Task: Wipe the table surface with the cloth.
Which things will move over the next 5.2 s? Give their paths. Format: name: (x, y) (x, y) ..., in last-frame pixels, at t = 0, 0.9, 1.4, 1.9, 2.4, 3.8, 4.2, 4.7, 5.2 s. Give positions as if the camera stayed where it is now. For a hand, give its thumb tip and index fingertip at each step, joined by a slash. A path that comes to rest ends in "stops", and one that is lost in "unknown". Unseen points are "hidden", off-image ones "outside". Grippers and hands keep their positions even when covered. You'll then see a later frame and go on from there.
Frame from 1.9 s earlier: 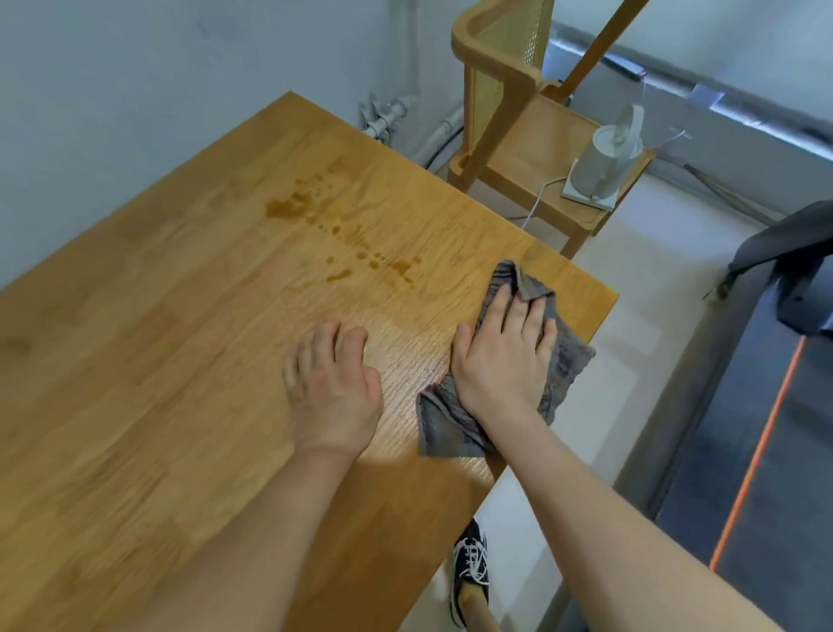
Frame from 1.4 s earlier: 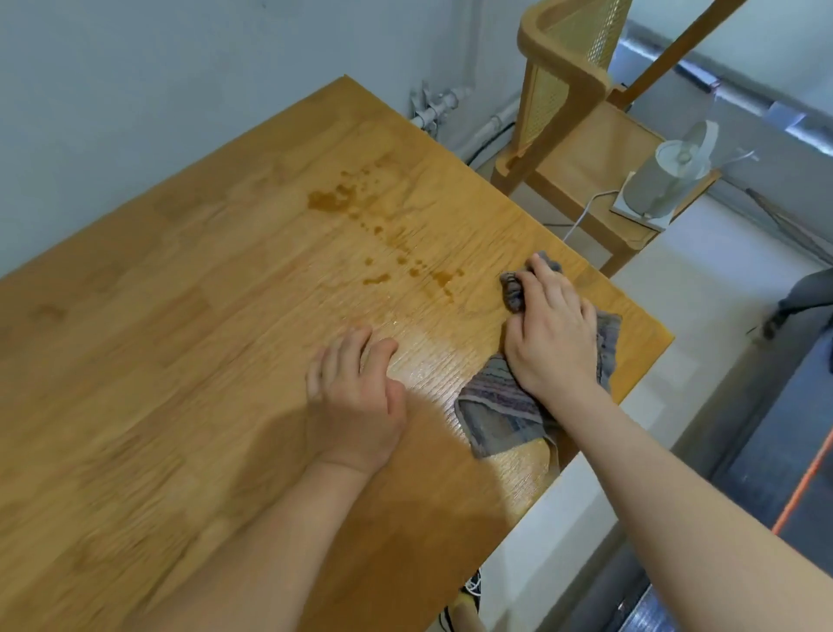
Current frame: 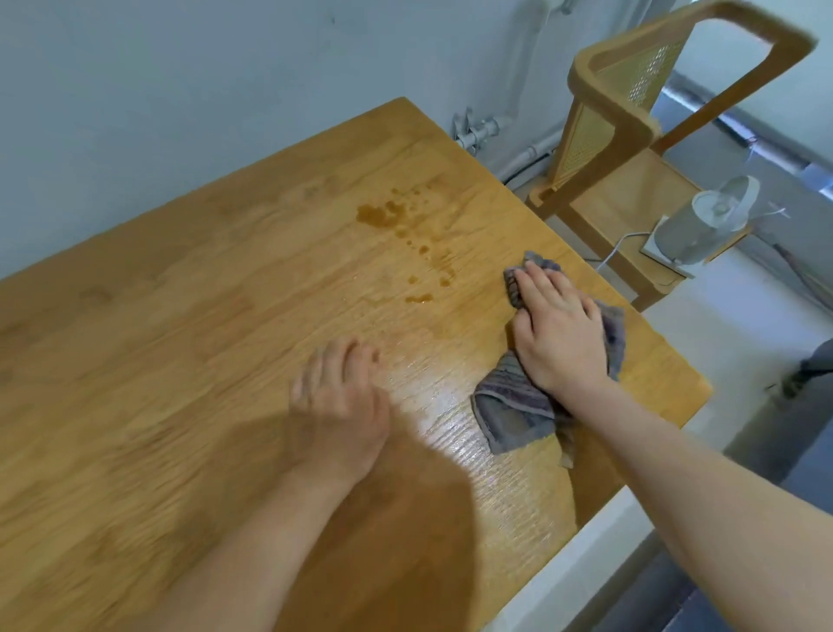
gray striped cloth: (547, 358) (388, 422) (394, 411) (425, 410) (461, 447) (711, 341) (560, 474) (526, 438) (498, 442)
left hand: (361, 385)/(366, 358) (319, 373)/(317, 344) (370, 488)/(375, 441) (407, 453)/(378, 420) (344, 349)/(350, 371) (831, 267)/(793, 282) (724, 302)/(663, 320) (440, 514)/(479, 511) (380, 386)/(381, 336)
right hand: (523, 310)/(521, 274) (341, 380)/(336, 348) (447, 483)/(424, 416) (539, 299)/(521, 333) (582, 315)/(592, 339) (612, 400)/(626, 235) (597, 434)/(568, 397) (564, 489)/(552, 466) (493, 389)/(543, 347)

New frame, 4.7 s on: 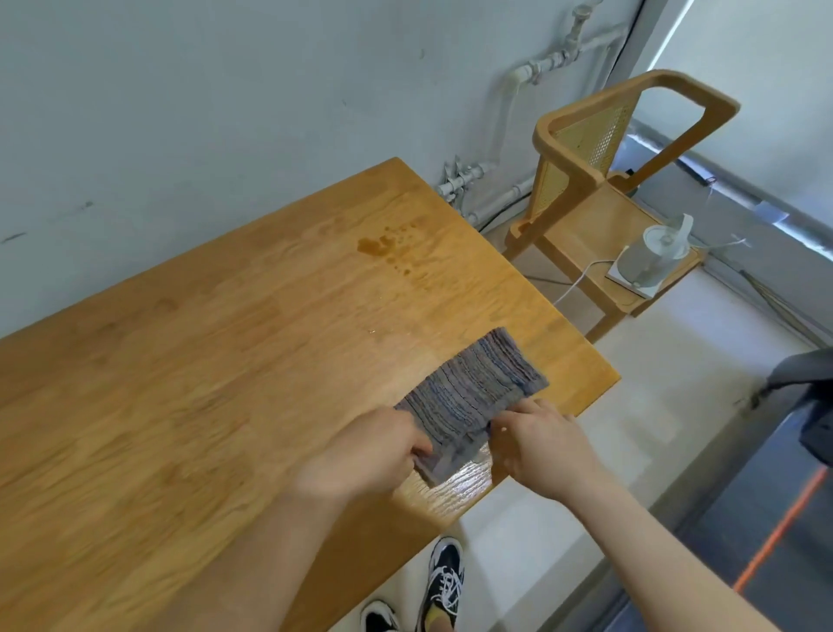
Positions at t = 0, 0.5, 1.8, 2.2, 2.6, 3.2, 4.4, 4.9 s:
gray striped cloth: (469, 400) (457, 411) (417, 339) (440, 311) (413, 315) (403, 289) (300, 330) (255, 317)
left hand: (406, 445)/(435, 449) (370, 366)/(372, 332) (304, 340)/(289, 319) (306, 340)/(291, 320) (304, 340)/(293, 319) (297, 340)/(292, 322) (229, 327)/(215, 314) (224, 342)/(226, 337)
right hand: (495, 436)/(490, 423) (452, 371)/(492, 343) (393, 296)/(415, 271) (420, 270)/(442, 248) (388, 278)/(397, 253) (378, 256)/(384, 231) (262, 321)/(250, 293) (217, 311)/(205, 296)

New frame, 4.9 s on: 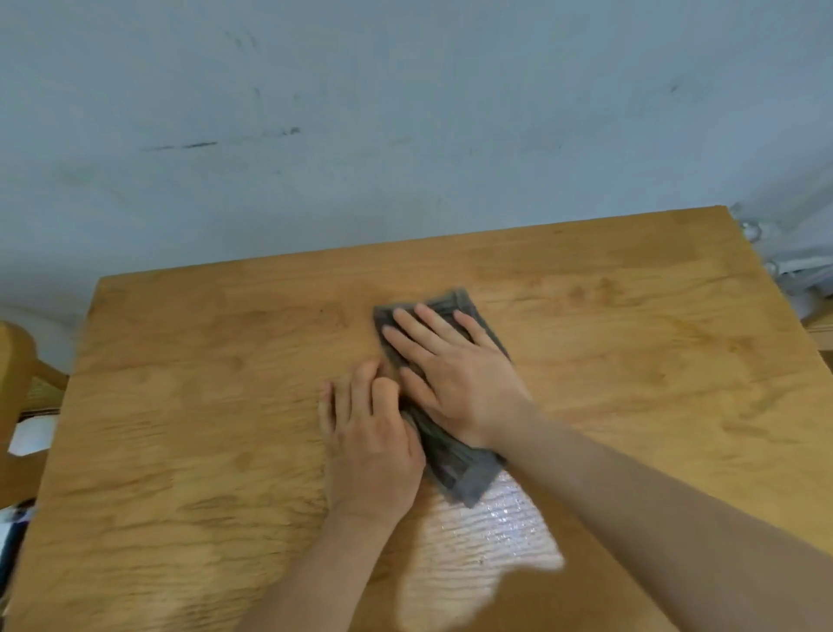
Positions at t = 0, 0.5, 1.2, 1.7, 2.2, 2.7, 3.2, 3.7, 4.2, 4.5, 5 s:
gray striped cloth: (445, 395) (397, 343) (637, 327) (687, 330) (645, 269) (680, 277) (766, 458) (806, 495) (760, 425) outside outside
left hand: (393, 419)/(395, 404) (398, 420)/(389, 402) (500, 428)/(515, 396) (619, 380)/(597, 342) (618, 375)/(596, 354) (618, 377)/(597, 356) (620, 376)/(596, 351) (614, 378)/(601, 344) (617, 382)/(610, 348) (645, 406)/(653, 369) (792, 500)/(771, 443)
right hand: (401, 368)/(387, 326) (346, 318)/(338, 277) (625, 276)/(641, 239) (672, 282)/(679, 243) (643, 220)/(643, 190) (710, 230)/(737, 211) (730, 409)/(738, 354) (784, 450)/(791, 394) (755, 378)/(778, 330) outside outside

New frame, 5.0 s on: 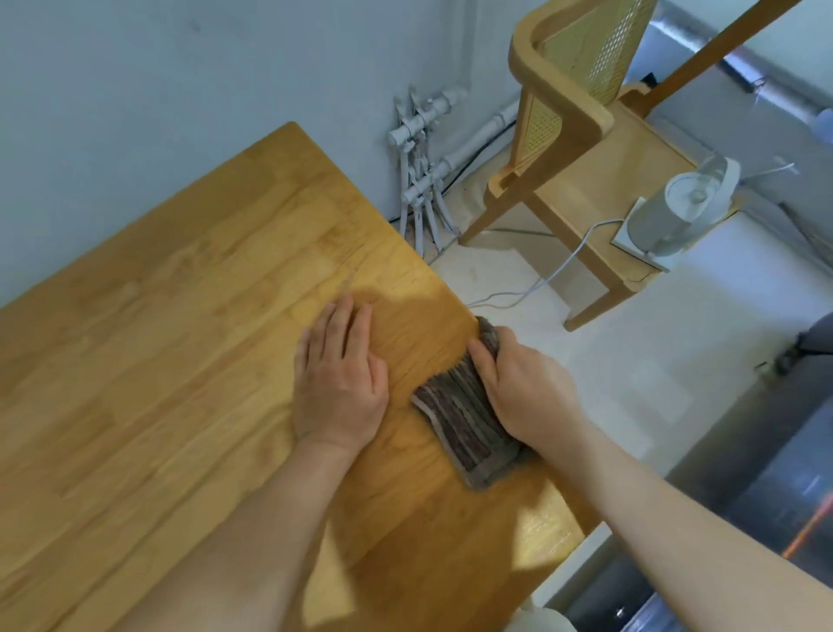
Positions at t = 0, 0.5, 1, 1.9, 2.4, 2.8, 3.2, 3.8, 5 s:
gray striped cloth: (475, 410) (413, 317) (330, 201) (403, 273) (475, 369) (537, 409) (503, 400) (498, 561) (445, 596)
left hand: (370, 350)/(363, 310) (356, 315)/(353, 293) (306, 236)/(287, 217) (305, 238)/(291, 219) (412, 332)/(391, 289) (439, 387)/(413, 337) (438, 388)/(416, 340) (443, 387)/(423, 335) (343, 604)/(363, 535)
right hand: (473, 341)/(495, 354) (375, 237)/(402, 272) (312, 193)/(329, 206) (402, 285)/(399, 282) (471, 367)/(462, 353) (531, 409)/(521, 429) (475, 400)/(489, 382) (479, 566)/(502, 541) (449, 597)/(496, 566)

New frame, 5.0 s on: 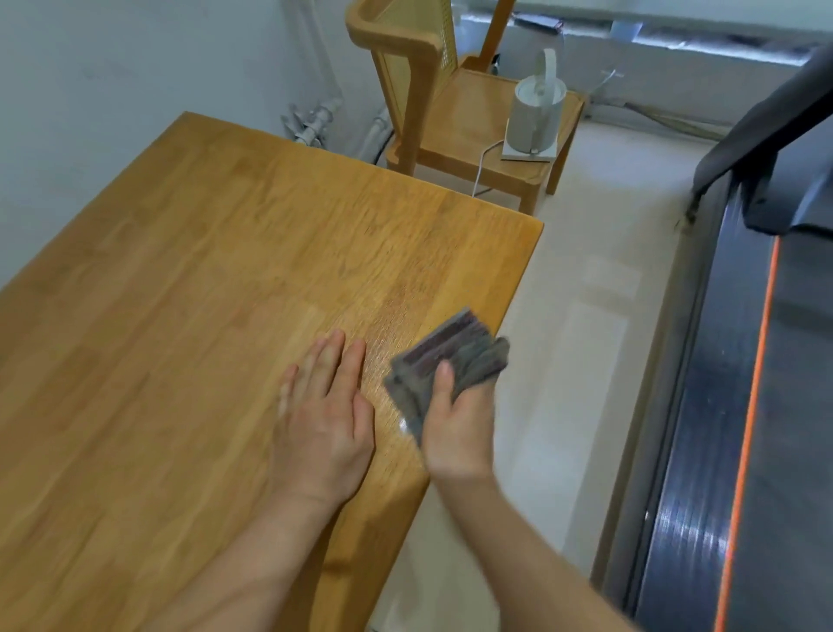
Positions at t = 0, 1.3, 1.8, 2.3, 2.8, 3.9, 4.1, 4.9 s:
gray striped cloth: (445, 369) outside outside outside outside outside outside outside
left hand: (355, 391)/(354, 344) outside/(175, 594) outside outside outside outside outside outside
right hand: (444, 354)/(479, 332) outside outside outside unknown

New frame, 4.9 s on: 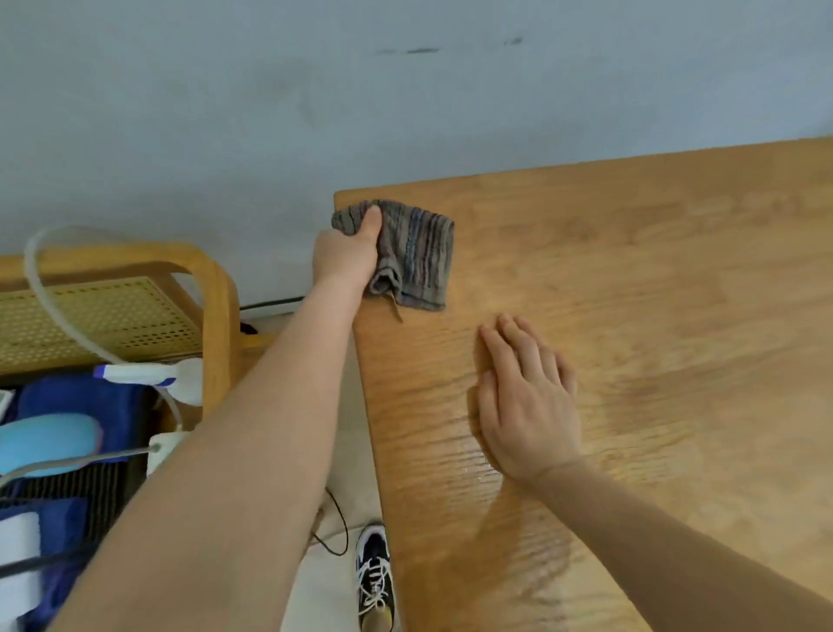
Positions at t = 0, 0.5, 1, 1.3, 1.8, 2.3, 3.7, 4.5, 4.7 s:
gray striped cloth: (401, 253) (405, 288) (403, 228) (407, 260) (484, 296) (422, 193) (557, 190) (536, 198) (629, 184)
left hand: (376, 204)/(357, 234) (379, 266)/(367, 276) (367, 184)/(334, 211) (393, 238)/(365, 197) (398, 311)/(397, 286) (431, 300)/(396, 269) (431, 307)/(405, 267) (555, 255)/(512, 223) (552, 254)/(515, 219)
right hand: (489, 370)/(489, 328) (490, 368)/(492, 323) (488, 368)/(491, 322) (488, 370)/(491, 324) (506, 375)/(490, 360) (395, 219)/(376, 181) (541, 146)/(557, 174) (524, 151)/(532, 184) (625, 141)/(622, 168)

